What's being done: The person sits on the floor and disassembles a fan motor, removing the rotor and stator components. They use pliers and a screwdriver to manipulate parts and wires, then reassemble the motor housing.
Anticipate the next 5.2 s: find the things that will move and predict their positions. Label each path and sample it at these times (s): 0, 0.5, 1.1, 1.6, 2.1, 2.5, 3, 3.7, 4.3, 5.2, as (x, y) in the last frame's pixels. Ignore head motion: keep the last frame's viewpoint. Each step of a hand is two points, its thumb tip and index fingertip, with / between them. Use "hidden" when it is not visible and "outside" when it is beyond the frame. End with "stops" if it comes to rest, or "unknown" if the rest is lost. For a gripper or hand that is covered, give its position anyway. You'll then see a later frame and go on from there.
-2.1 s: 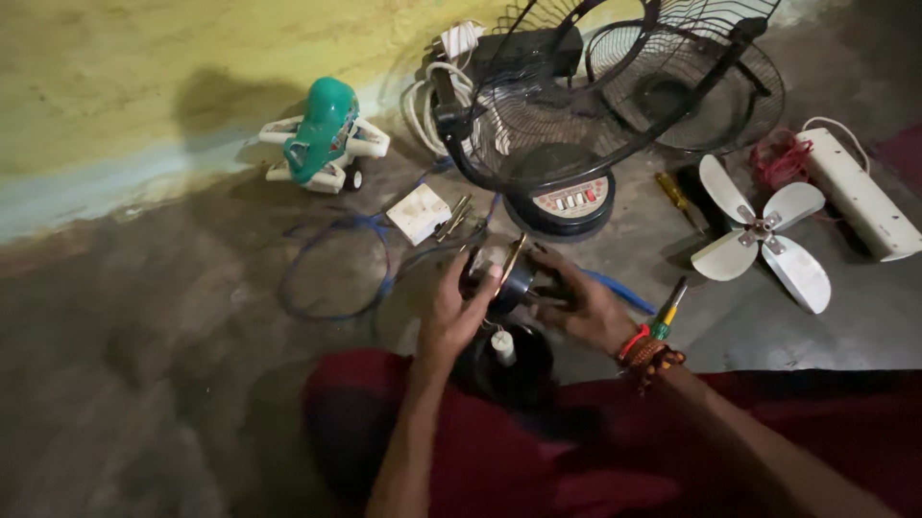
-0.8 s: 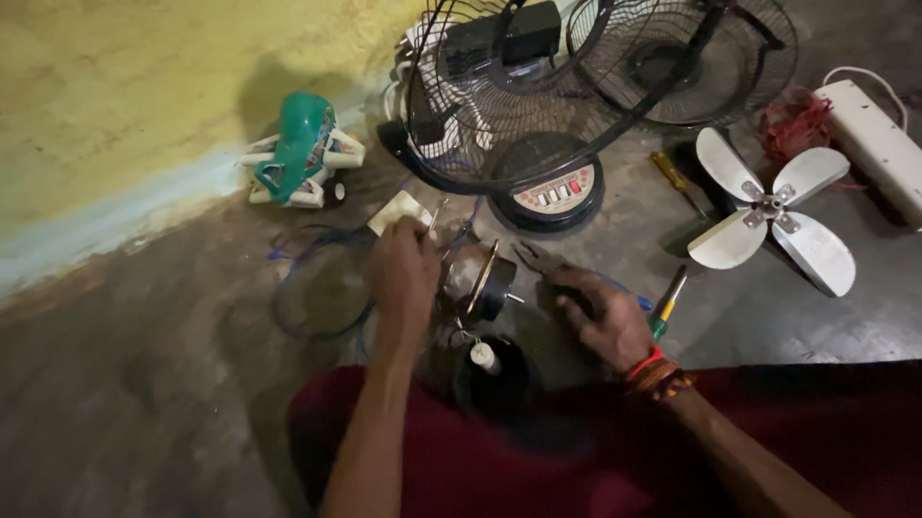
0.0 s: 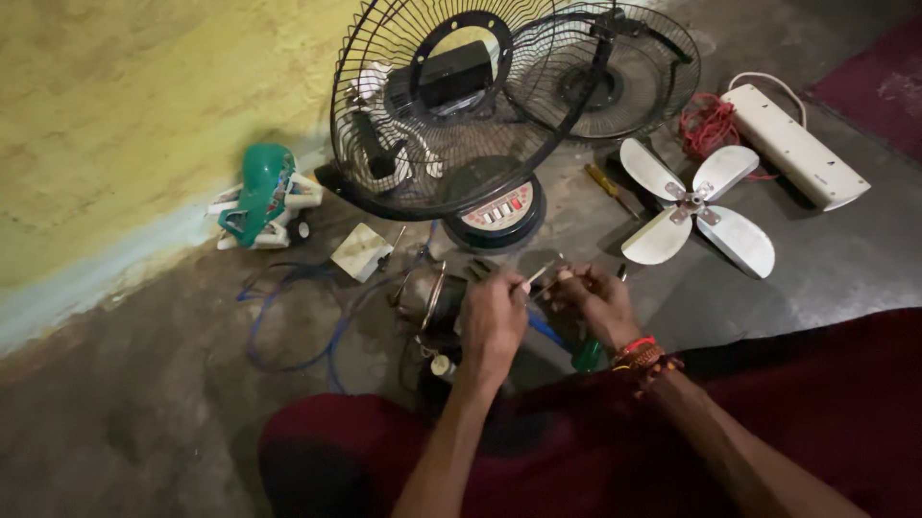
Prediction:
long metal bolt: hidden hidden (550, 280) (551, 287) (525, 285) (521, 292) (547, 281) (480, 310) (430, 316) (417, 316)
left hand: (525, 286)/(520, 283) (552, 266)/(547, 260) (550, 285)/(548, 269) (524, 269)/(518, 274) (511, 269)/(510, 276) (493, 267)/(494, 277) (498, 301)/(495, 310) (439, 325)/(397, 273) stops
right hand: (566, 276)/(560, 280) (576, 279)/(568, 282) (563, 290)/(557, 289) (555, 294)/(562, 287) (547, 291)/(550, 293) (542, 302)/(547, 296) (564, 292)/(571, 299) (499, 328)/(501, 315) (469, 329)/(468, 313) (448, 318)/(451, 300)

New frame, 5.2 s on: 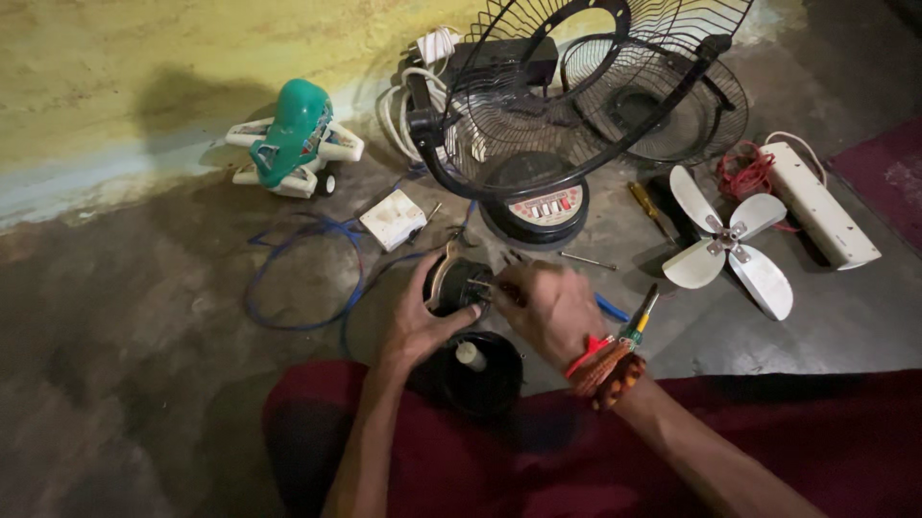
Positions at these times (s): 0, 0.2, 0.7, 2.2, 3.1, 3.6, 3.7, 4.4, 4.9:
metal fan motor: (457, 285) (458, 282) (464, 284) (458, 284) (467, 285) (459, 280) (458, 279) (477, 291) (486, 295)
long metal bolt: (484, 285) (491, 281) (499, 273) (506, 267) (496, 277) (500, 270) (496, 273) (520, 306) (529, 300)
left hand: (477, 310)/(441, 249) (474, 310)/(440, 251) (461, 287)/(427, 245) (445, 279)/(429, 258) (448, 283)/(433, 255) (441, 283)/(424, 251) (441, 286)/(422, 250) (477, 304)/(460, 265) (484, 295)/(462, 268)
right hand: (501, 296)/(504, 279) (504, 294)/(503, 272) (519, 278)/(521, 275) (533, 276)/(543, 283) (515, 285)/(512, 281) (519, 275)/(519, 273) (509, 278)/(508, 273) (524, 303)/(525, 295) (535, 304)/(540, 292)

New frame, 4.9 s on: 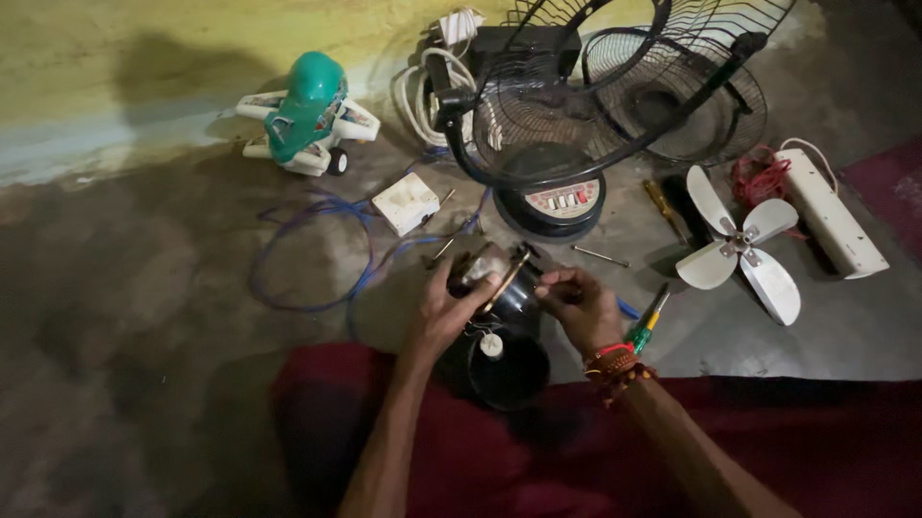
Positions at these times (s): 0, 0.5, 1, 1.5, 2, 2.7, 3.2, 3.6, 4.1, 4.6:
long metal bolt: (536, 291) (533, 284) (530, 277) (553, 295) (565, 297) (562, 294) (567, 293) (570, 292) hidden hidden
left hand: (495, 282)/(471, 255) (497, 275)/(471, 244) (466, 254)/(455, 256) (515, 297)/(491, 251) (509, 285)/(479, 250) (523, 297)/(476, 260) (533, 301)/(482, 256) (533, 292)/(477, 266) (532, 292)/(477, 261) (528, 301)/(471, 274)
right hand: (542, 295)/(547, 282) (549, 310)/(554, 291) (538, 291)/(544, 281) (555, 306)/(559, 294) (553, 298)/(561, 290) (555, 296)/(559, 289) (558, 297)/(563, 285) (560, 295)/(570, 286) (563, 294)/(555, 284) (559, 291)/(538, 272)

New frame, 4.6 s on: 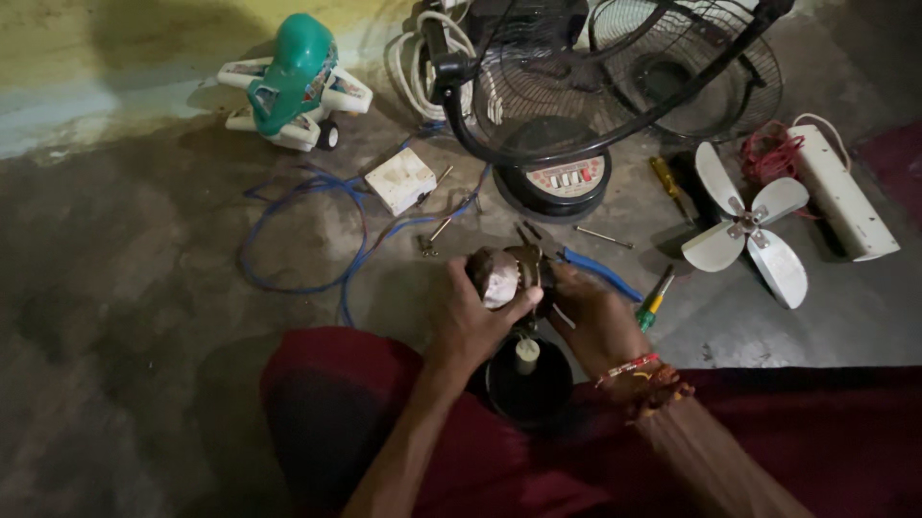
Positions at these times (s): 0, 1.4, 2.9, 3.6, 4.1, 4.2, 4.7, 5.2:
metal fan motor: (509, 279) (512, 260) (513, 262) stops
left hand: (534, 292)/(473, 262) (526, 284)/(482, 228) (539, 279)/(482, 229) (542, 277)/(482, 234) (544, 279)/(487, 236) (543, 278)/(487, 233) (546, 283)/(498, 232) (539, 284)/(500, 231)
right hand: (566, 281)/(544, 260) (551, 263)/(564, 240) (553, 260)/(565, 238) (552, 261)/(563, 238) (558, 268)/(568, 243) stops

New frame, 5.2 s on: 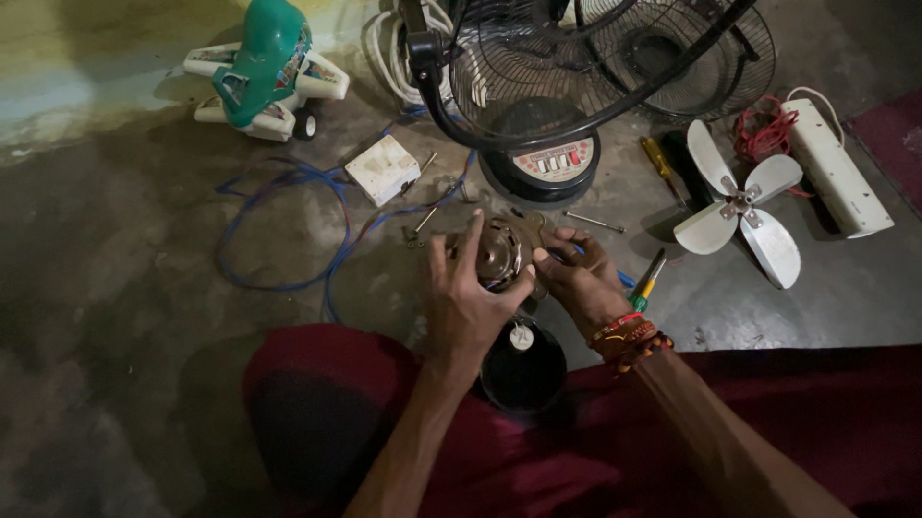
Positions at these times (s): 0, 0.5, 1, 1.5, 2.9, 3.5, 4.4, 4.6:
metal fan motor: (506, 253) (503, 252) (498, 254) (503, 249) (496, 263) (498, 259) (491, 266) (489, 268)
left hand: (526, 275)/(483, 222) (529, 269)/(477, 213) (487, 249)/(464, 218) (482, 244)/(493, 244) (470, 232)/(485, 244) (475, 235)/(483, 257) (473, 234)/(478, 246) (471, 235)/(478, 246)
right hand: (542, 258)/(557, 233) (531, 242)/(548, 221) (524, 244)/(548, 209) (540, 238)/(536, 227) (518, 248)/(522, 229) (522, 248)/(518, 235) (516, 252)/(504, 240) (537, 247)/(511, 249)

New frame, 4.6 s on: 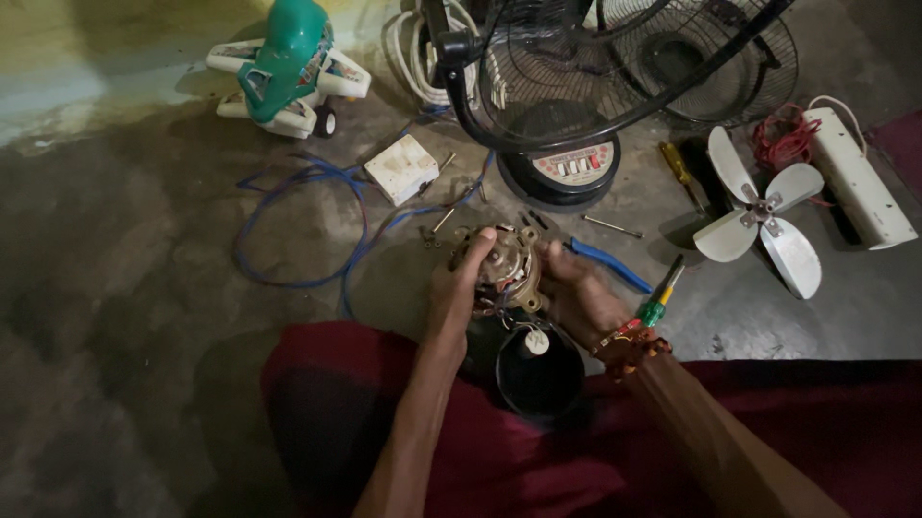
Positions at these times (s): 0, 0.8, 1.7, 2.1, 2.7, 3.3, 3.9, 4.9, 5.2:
blue-handled pliers: (585, 253) (585, 253) (585, 253) (585, 253) (585, 253) (585, 253) (585, 253) (591, 311) (580, 261)
left hand: (489, 234)/(493, 245) (496, 235)/(510, 250) (478, 231)/(523, 244) (474, 231)/(511, 237) (483, 231)/(489, 236) (489, 228)/(491, 242) (489, 232)/(495, 243) (500, 255)/(492, 223) (499, 262)/(484, 229)
right hand: (554, 248)/(525, 249) (557, 259)/(536, 257) (555, 235)/(527, 252) (556, 227)/(544, 272) (527, 232)/(522, 238) (529, 240)/(526, 259) (542, 249)/(526, 251) (548, 250)/(539, 235) (560, 288)/(551, 273)

